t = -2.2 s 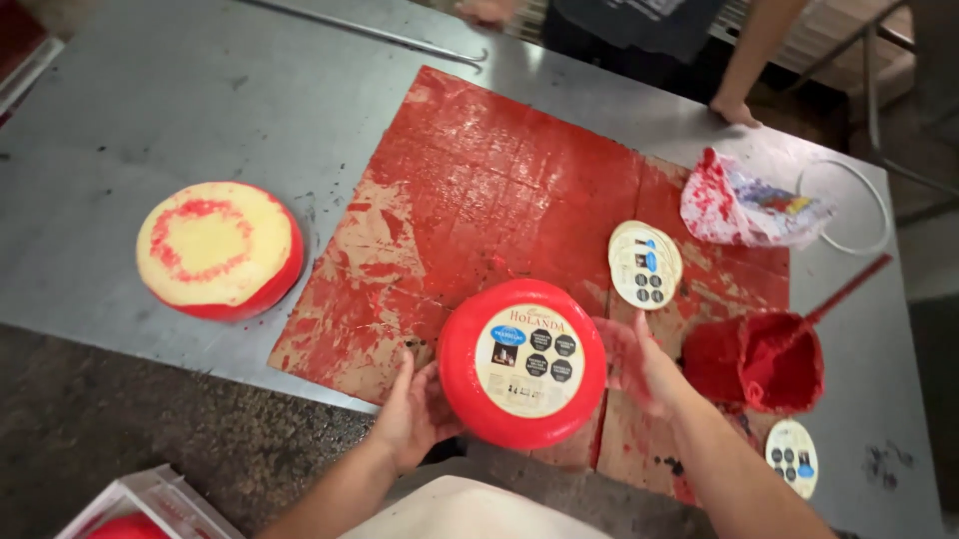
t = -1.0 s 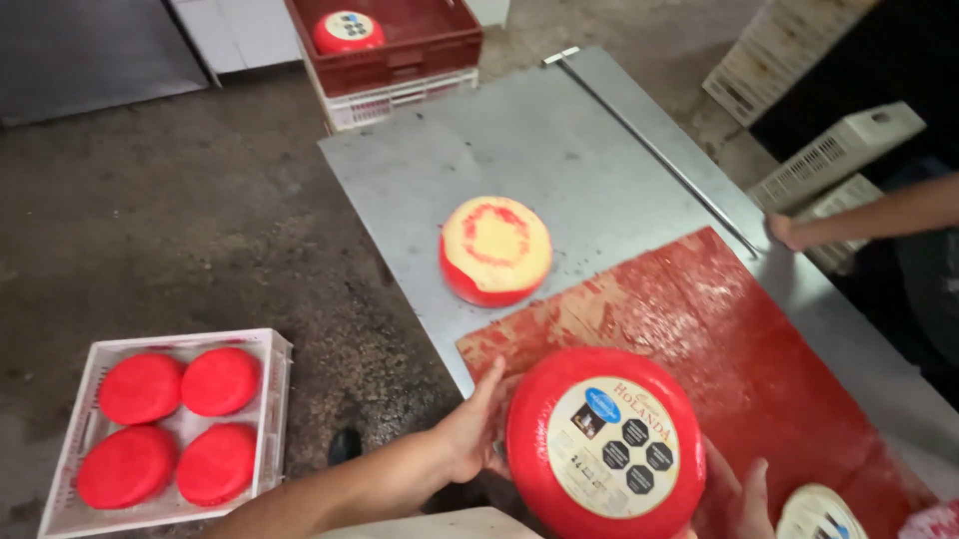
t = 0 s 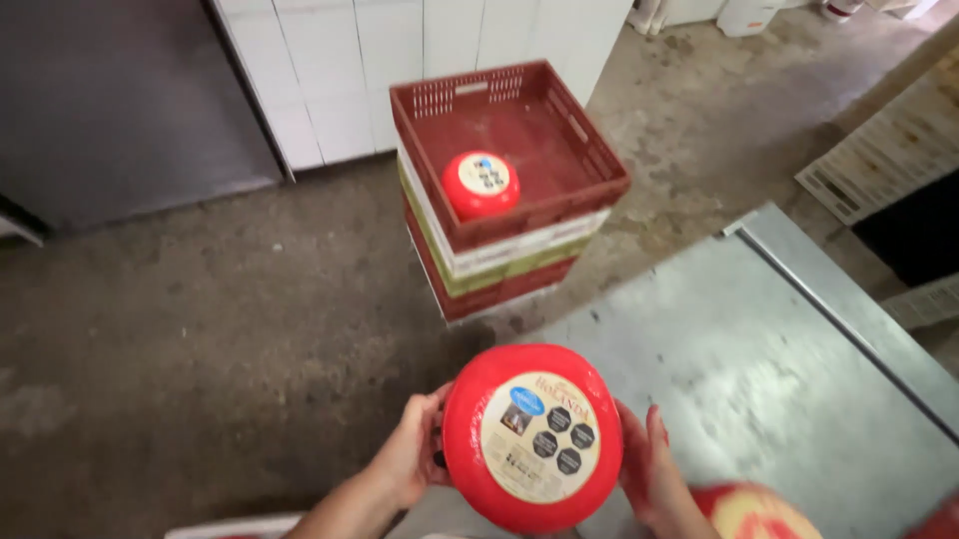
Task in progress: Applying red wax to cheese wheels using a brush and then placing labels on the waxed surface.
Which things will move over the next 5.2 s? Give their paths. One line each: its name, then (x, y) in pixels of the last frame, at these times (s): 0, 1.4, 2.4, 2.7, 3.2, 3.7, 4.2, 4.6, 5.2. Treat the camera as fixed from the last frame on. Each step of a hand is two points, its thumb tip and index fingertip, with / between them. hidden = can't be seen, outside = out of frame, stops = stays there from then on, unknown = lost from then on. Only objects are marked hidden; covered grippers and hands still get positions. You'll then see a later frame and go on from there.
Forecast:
red waxed cheese wheel with label: (532, 437) (462, 90) (482, 96) (482, 96) hidden hidden hidden hidden hidden
unlabelled cheese wheel with red wax: (757, 517) (757, 517) (757, 517) (757, 517) (757, 517) (757, 517) (730, 477) outside outside
left hand: (434, 399)/(467, 384) (432, 69)/(438, 88) (435, 108)/(432, 109) (469, 221)/(469, 233) (573, 310)/(573, 319) (670, 430)/(678, 406) (753, 432)/(736, 429) (773, 511)/(762, 455) outside
right hand: (654, 411)/(598, 400) (514, 105)/(498, 121) (512, 148)/(522, 153) (505, 192)/(512, 198) (530, 446)/(537, 452) outside outside outside outside

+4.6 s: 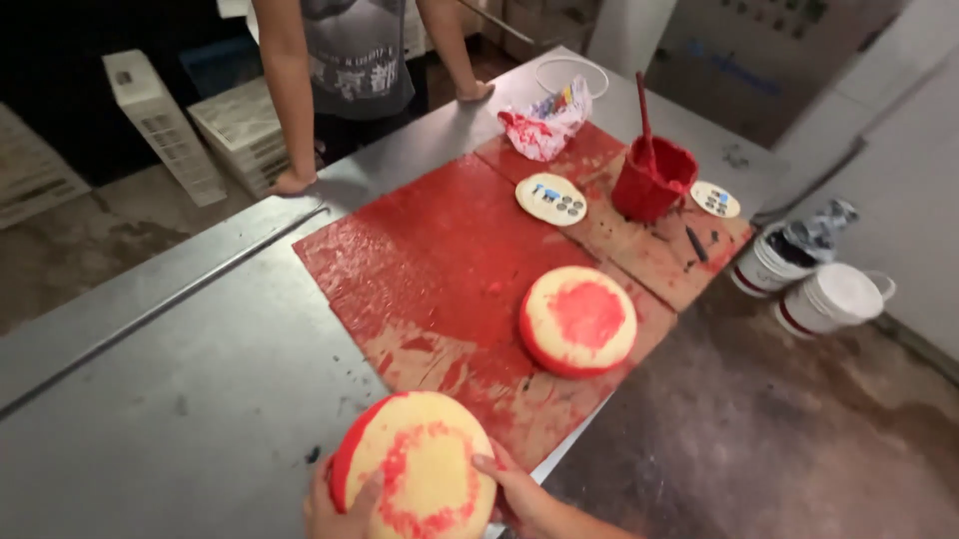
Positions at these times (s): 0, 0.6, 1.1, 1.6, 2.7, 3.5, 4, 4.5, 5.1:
unlabelled cheese wheel with red wax: (415, 469) (641, 288) (598, 298) (631, 269) (634, 266) (628, 269) (626, 275) (623, 279) (618, 281)
small red paint roller with black handle: (682, 205) (682, 205) (682, 205) (670, 213) (659, 163) (674, 150) (674, 145) (694, 145) (678, 163)
left hand: (380, 476)/(330, 461) (573, 308)/(539, 293) (551, 321)/(517, 313) (638, 309)/(643, 295) (678, 281)/(637, 269) (680, 279)/(639, 267) (679, 280)/(641, 267) (675, 279)/(644, 267) (676, 285)/(649, 263)
right hand: (471, 460)/(465, 439) (663, 284)/(645, 272) (694, 254)/(698, 252) (681, 247)/(689, 254) (665, 171)/(661, 175) (701, 146)/(697, 152) (706, 141)/(697, 148) (720, 158)/(713, 161) (712, 171)/(699, 175)

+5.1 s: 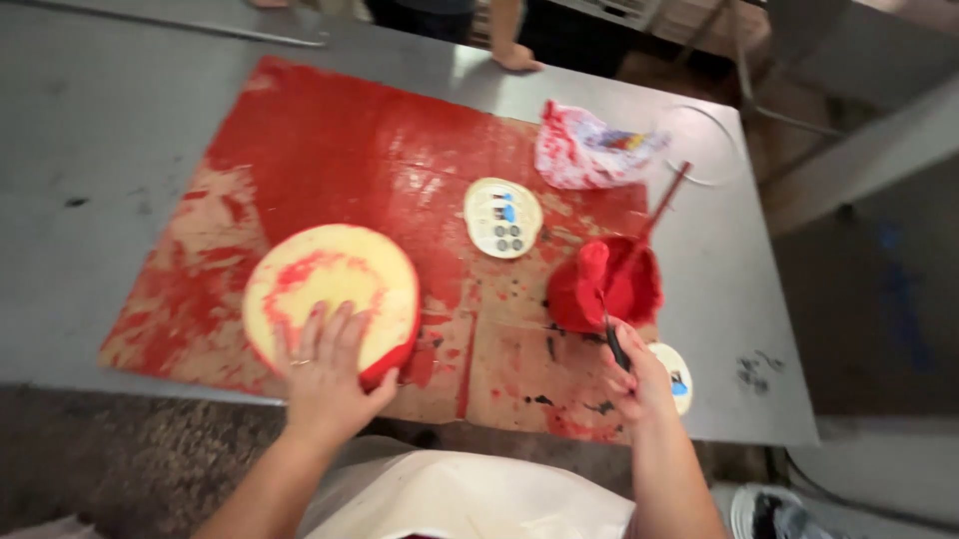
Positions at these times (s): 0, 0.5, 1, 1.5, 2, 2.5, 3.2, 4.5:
small red paint roller with black handle: (599, 287) (385, 261) (403, 258) (435, 269) (437, 273) (405, 251) (374, 244) (425, 318)
left hand: (389, 370)/(362, 316) (292, 439)/(245, 396) (247, 428)/(207, 391) (252, 340)/(229, 306) (299, 269)/(287, 266) (269, 294)/(265, 305) (265, 353)/(267, 354) (273, 362)/(301, 357)
right hand: (622, 330)/(608, 320) (442, 293)/(428, 278) (464, 276)/(445, 271) (485, 284)/(473, 281) (474, 290)/(463, 283) (450, 284)/(442, 277) (456, 270)/(417, 245) (473, 358)/(460, 346)

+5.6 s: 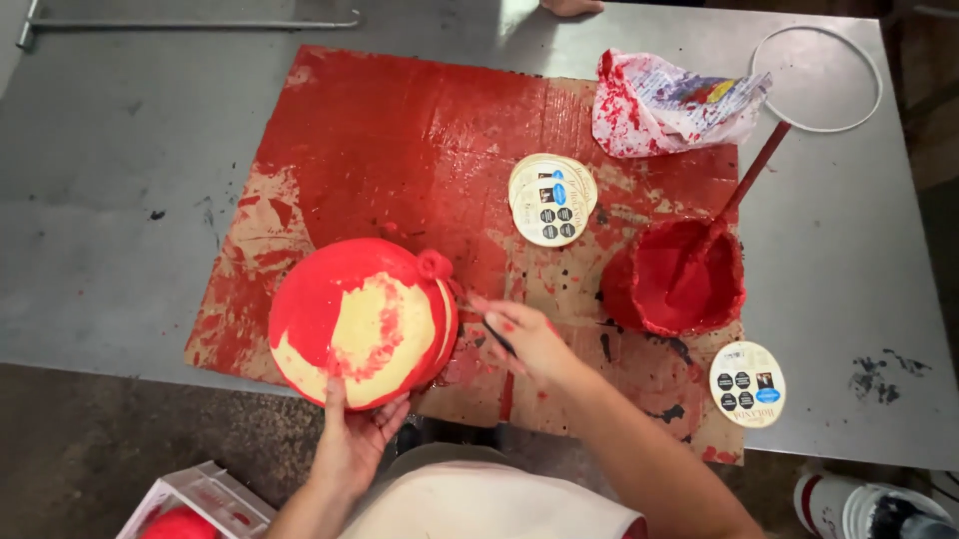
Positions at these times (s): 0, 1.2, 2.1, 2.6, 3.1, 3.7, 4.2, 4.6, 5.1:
unlabelled cheese wheel with red wax: (357, 323) (377, 312) (372, 312) (358, 311) stops
small red paint roller with black handle: (448, 280) (451, 283) (422, 243) (459, 320) (472, 261) (338, 270) (410, 290) (432, 269) (420, 285)
left hand: (333, 381)/(370, 363) (323, 428)/(325, 410) (267, 354)/(310, 361) (322, 383)/(358, 381) (364, 368)/(396, 359) (367, 426)/(375, 407) (305, 425)/(321, 416) (302, 400)/(310, 395) (301, 376)/(315, 372)
right hand: (491, 317)/(474, 302) (515, 320)/(496, 297) (463, 290)/(449, 273) (499, 377)/(485, 350) (517, 304)/(510, 322) (401, 286)/(382, 277) (464, 317)/(458, 298) (485, 316)/(471, 281) (460, 329)/(463, 303)

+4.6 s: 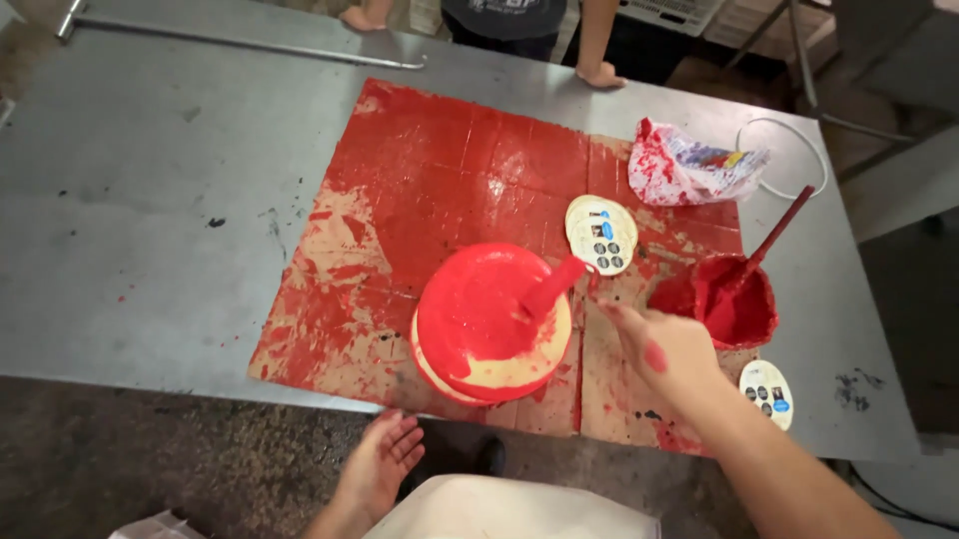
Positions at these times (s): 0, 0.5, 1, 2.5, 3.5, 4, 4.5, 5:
small red paint roller with black handle: (565, 289) (556, 303) (566, 272) (572, 368) (564, 277) (499, 292) (522, 325) (548, 354)
left hand: (393, 419)/(395, 415) (392, 395)/(399, 392) (384, 330)/(374, 305) (388, 255)/(418, 270) (362, 349)/(403, 348) (346, 380)/(384, 380) (304, 415)/(347, 412) (306, 408)/(347, 409)
right hand: (620, 331)/(604, 301) (603, 341)/(594, 320) (602, 309)/(589, 299) (615, 422)/(601, 400) (601, 324)/(589, 302) (570, 348)/(529, 303) (585, 361)/(559, 335) (616, 412)/(591, 371)

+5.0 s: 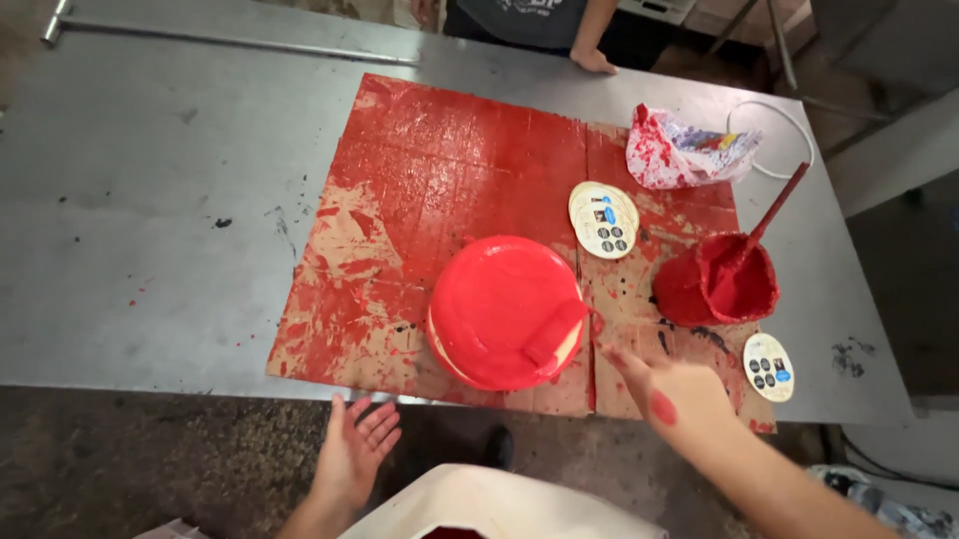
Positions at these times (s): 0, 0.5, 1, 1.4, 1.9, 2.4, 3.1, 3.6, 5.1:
small red paint roller with black handle: (568, 332) (568, 269) (575, 267) (573, 379) (573, 339) (554, 251) (513, 256) (570, 343) (585, 376)
left hand: (332, 400)/(370, 399) (317, 397)/(356, 399) (332, 379)/(367, 387) (321, 390)/(357, 395) (317, 400)/(356, 403) (324, 407)/(362, 411) (322, 413)/(358, 418) (318, 415)/(352, 420) (326, 416)/(359, 424)
right hand: (637, 383)/(610, 346) (612, 316)/(599, 292) (606, 306)/(589, 300) (602, 450)/(597, 416) (605, 410)/(601, 378) (578, 303)/(581, 279) (552, 305)/(550, 280) (622, 401)/(621, 374) (641, 407)/(626, 422)

